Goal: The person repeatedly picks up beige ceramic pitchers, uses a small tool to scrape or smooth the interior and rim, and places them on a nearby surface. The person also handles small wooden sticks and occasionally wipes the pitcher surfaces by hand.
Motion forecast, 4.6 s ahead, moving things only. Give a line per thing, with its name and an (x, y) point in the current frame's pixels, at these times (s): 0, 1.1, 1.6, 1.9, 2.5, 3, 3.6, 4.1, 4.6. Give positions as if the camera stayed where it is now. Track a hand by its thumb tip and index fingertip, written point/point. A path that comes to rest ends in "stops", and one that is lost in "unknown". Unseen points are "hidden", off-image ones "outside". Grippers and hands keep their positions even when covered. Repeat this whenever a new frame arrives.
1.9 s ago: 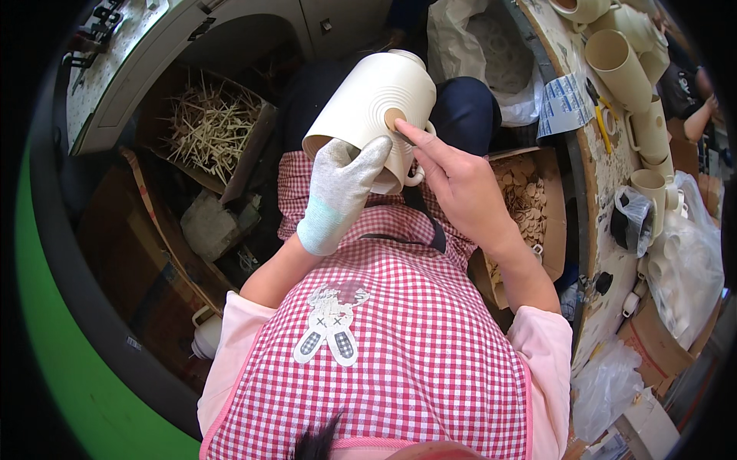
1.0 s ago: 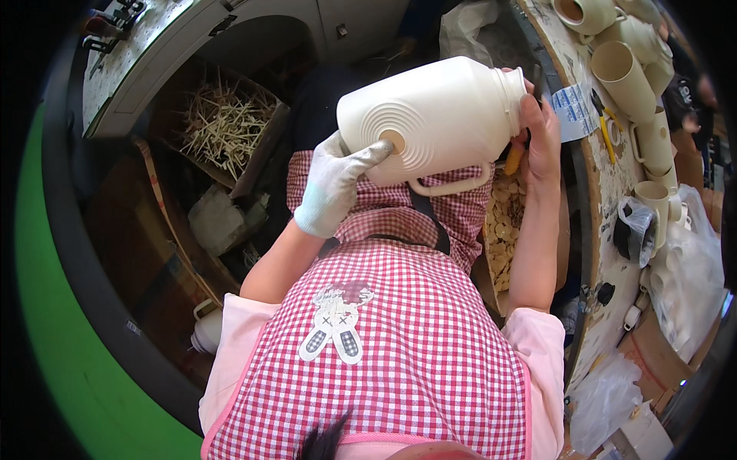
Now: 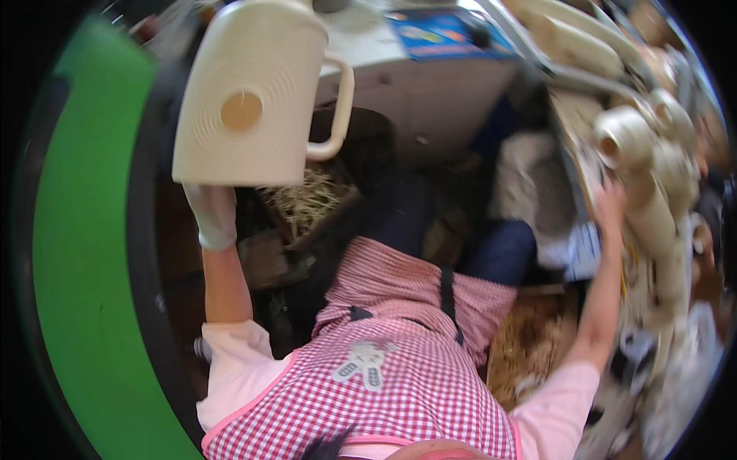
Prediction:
beige pitcher with handle: (251, 94) (216, 30) hidden hidden hidden (225, 15) stops
beige pitcher with handle: (223, 340) (223, 340) (223, 340) (224, 329) (218, 260) (486, 292) (491, 201) (409, 234) (384, 233)
yellow and black utility knife: hidden (613, 209) (613, 209) (613, 209) (613, 209) (613, 209) (605, 187) (439, 244) (440, 250)
thin beige sprue stick: hidden hidden hidden hidden hidden (422, 194) (347, 205) (383, 258) (427, 295)
left hand: (226, 155)/(208, 130) (193, 30)/(198, 24) (228, 176)/(227, 168) (241, 291)/(236, 286) (241, 275)/(238, 272) (424, 254)/(422, 207) (404, 222)/(375, 183) (403, 272)/(395, 237) (420, 283)/(417, 264)
right hand: (601, 190)/(607, 176) (490, 218)/(488, 211) (494, 219)/(492, 211) (502, 224)/(499, 216) (436, 216)/(433, 203) (436, 290)/(458, 221) (605, 200)/(608, 190) (448, 258)/(459, 245) (437, 253)/(444, 274)

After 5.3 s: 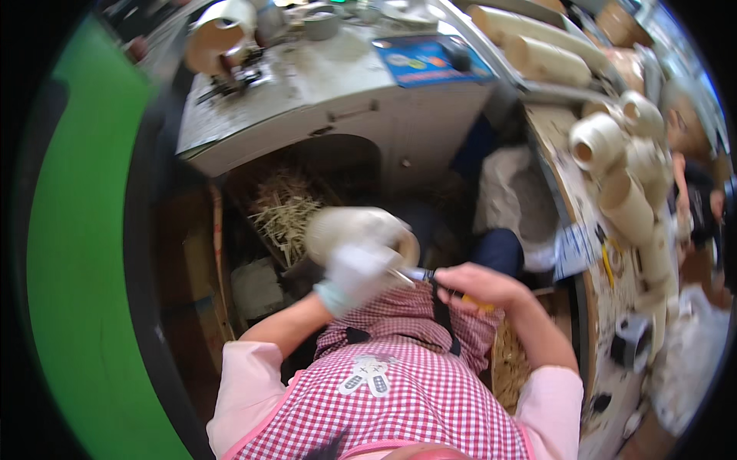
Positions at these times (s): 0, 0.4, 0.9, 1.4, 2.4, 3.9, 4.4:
beige pitcher with handle: (221, 37) (221, 37) (221, 37) (221, 37) (221, 37) (218, 39) outside
beige pitcher with handle: (357, 239) (272, 188) (309, 224) (357, 228) (410, 253) (429, 243) (443, 236)
yellow and black utility knife: (443, 285) (575, 175) (578, 193) stops
left hand: (391, 275)/(388, 261) (241, 176)/(207, 160) (244, 186)/(243, 181) (321, 218)/(309, 199) (417, 295)/(416, 229) (416, 272)/(435, 254) (404, 272)/(425, 251)
right hand: (448, 272)/(455, 297) (574, 180)/(578, 173) (540, 241)/(537, 240) (527, 226)/(529, 225) (412, 287)/(402, 266) (242, 38)/(272, 31) outside

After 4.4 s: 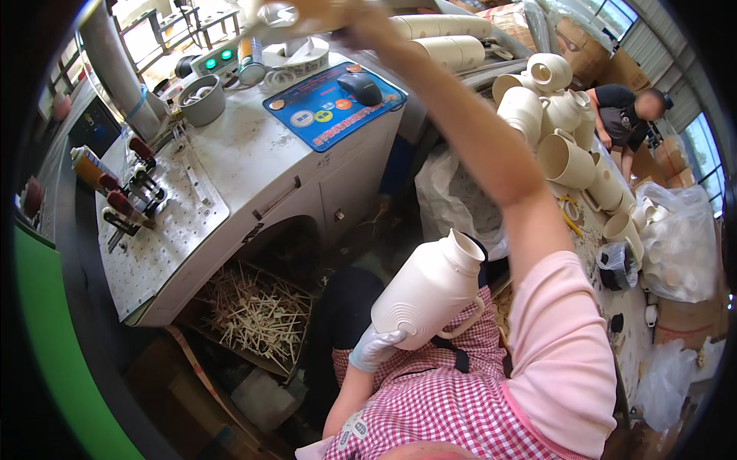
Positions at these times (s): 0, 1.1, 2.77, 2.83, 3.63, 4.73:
beige pitcher with handle: (294, 15) (430, 73) hidden hidden hidden hidden
beige pitcher with handle: (428, 290) (433, 289) (421, 291) (420, 291) (424, 298) (419, 302)
round tan badge: hidden hidden (442, 315) (442, 316) (448, 316) (430, 326)
left hand: (403, 334)/(407, 300) (415, 329)/(413, 310) (420, 328)/(418, 313) (425, 332)/(417, 314) (423, 324)/(421, 310) (426, 328)/(412, 311)
right hand: (319, 24)/(319, 32) (443, 48)/(456, 47) (448, 314)/(446, 302) (450, 316)/(450, 305) (452, 315)/(444, 304) (430, 316)/(449, 313)

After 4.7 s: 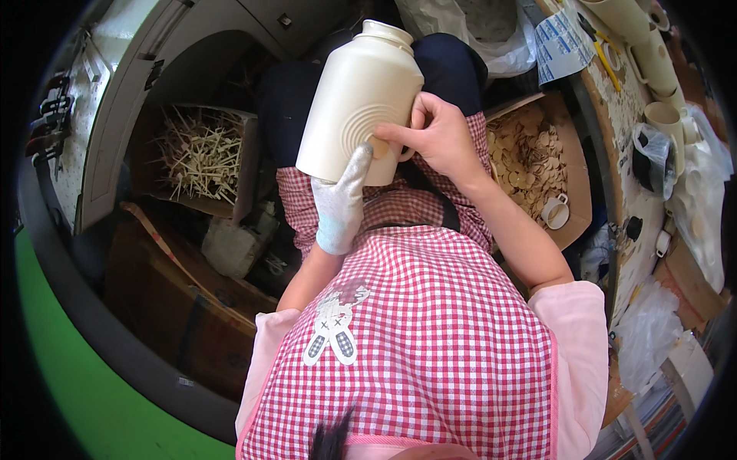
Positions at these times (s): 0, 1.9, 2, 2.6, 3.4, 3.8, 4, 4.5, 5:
beige pitcher with handle: (360, 109) (350, 102) (349, 102) (350, 124) (384, 107) (374, 70) (356, 81) hidden hidden
yellow and black utility knife: hidden (528, 76) (510, 113) (500, 106) (490, 98) (498, 68) (489, 51) (535, 6) outside
round tan badge: (378, 145) (352, 103) (355, 103) (372, 120) (365, 147) (349, 119) (352, 139) hidden hidden
left hand: (368, 147)/(354, 122) (335, 124)/(346, 108) (337, 125)/(347, 108) (363, 142)/(366, 130) (357, 157)/(348, 131) (274, 115)/(286, 92) (318, 133)/(296, 96) unknown
right hand: (377, 129)/(410, 128) (490, 13)/(471, 26) (476, 42)/(452, 46) (422, 150)/(380, 121) (490, 18)/(445, 18) outside outside outside (412, 40)/(409, 37)

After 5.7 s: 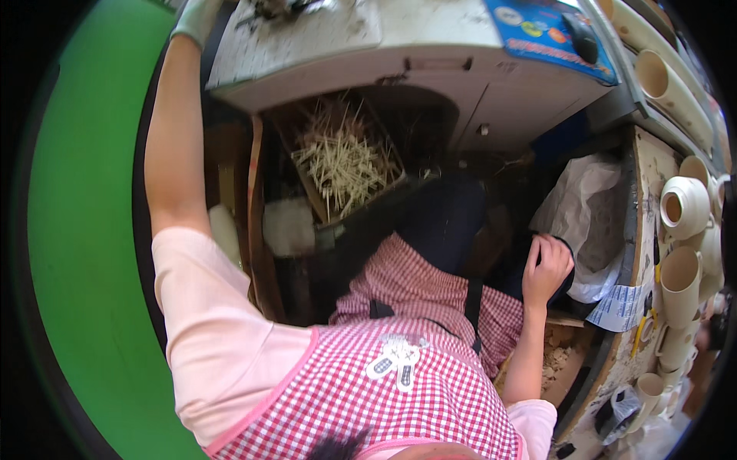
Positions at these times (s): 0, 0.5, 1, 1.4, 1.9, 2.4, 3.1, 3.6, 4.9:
beige pitcher with handle: (223, 233) (233, 234) (240, 235) (248, 210) (507, 345) (498, 328) (446, 279) (409, 273) (332, 161)
yellow and black utility knife: (658, 264) (658, 264) (658, 264) (658, 264) (658, 264) (658, 264) (505, 284) (460, 269) (646, 270)
thin beige sprue stick: hidden hidden hidden hidden (536, 279) (439, 282) (418, 280) (435, 315) hidden
left hand: outside (253, 231)/(247, 227) (229, 210)/(218, 201) (283, 229)/(274, 230) (436, 294)/(450, 252) (466, 310)/(463, 280) (429, 292)/(433, 268) (437, 305)/(432, 292) (323, 160)/(301, 144)
right hand: (538, 242)/(541, 237) (545, 261)/(548, 253) (525, 258)/(527, 254) (472, 243)/(461, 230) (498, 334)/(522, 265) (654, 295)/(657, 287) (522, 297)/(519, 291) (449, 275)/(464, 278) (638, 275)/(641, 271)

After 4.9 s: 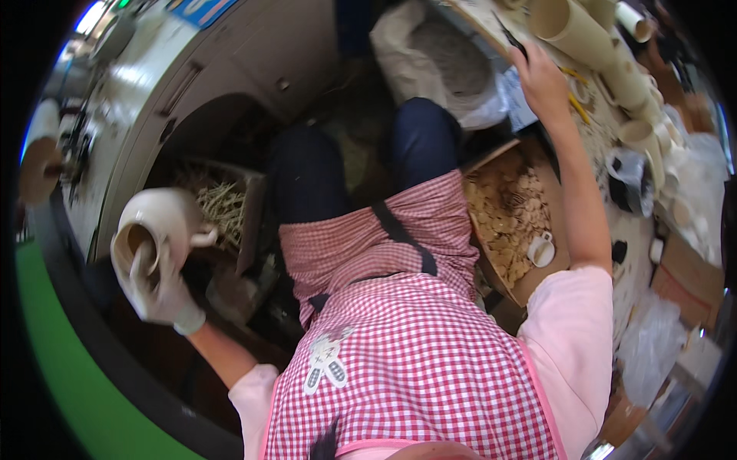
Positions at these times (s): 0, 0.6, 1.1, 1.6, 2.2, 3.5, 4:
beige pitcher with handle: (159, 233) (232, 222) (234, 211) (267, 240) (290, 236) (331, 131) (327, 161)
translucent sealing ring: hidden hidden (465, 88) (390, 147) hidden hidden hidden
left hand: (158, 238)/(137, 243) (167, 235)/(167, 228) (207, 235)/(139, 214) (319, 250)/(200, 210) (339, 259)/(262, 208) (291, 181)/(312, 140) (317, 196)/(328, 152)
right hand: (511, 52)/(514, 48) (456, 81)/(452, 77) (468, 85)/(468, 79) (402, 172)/(388, 146) (323, 261)/(294, 246) outside (55, 132)/(64, 105)

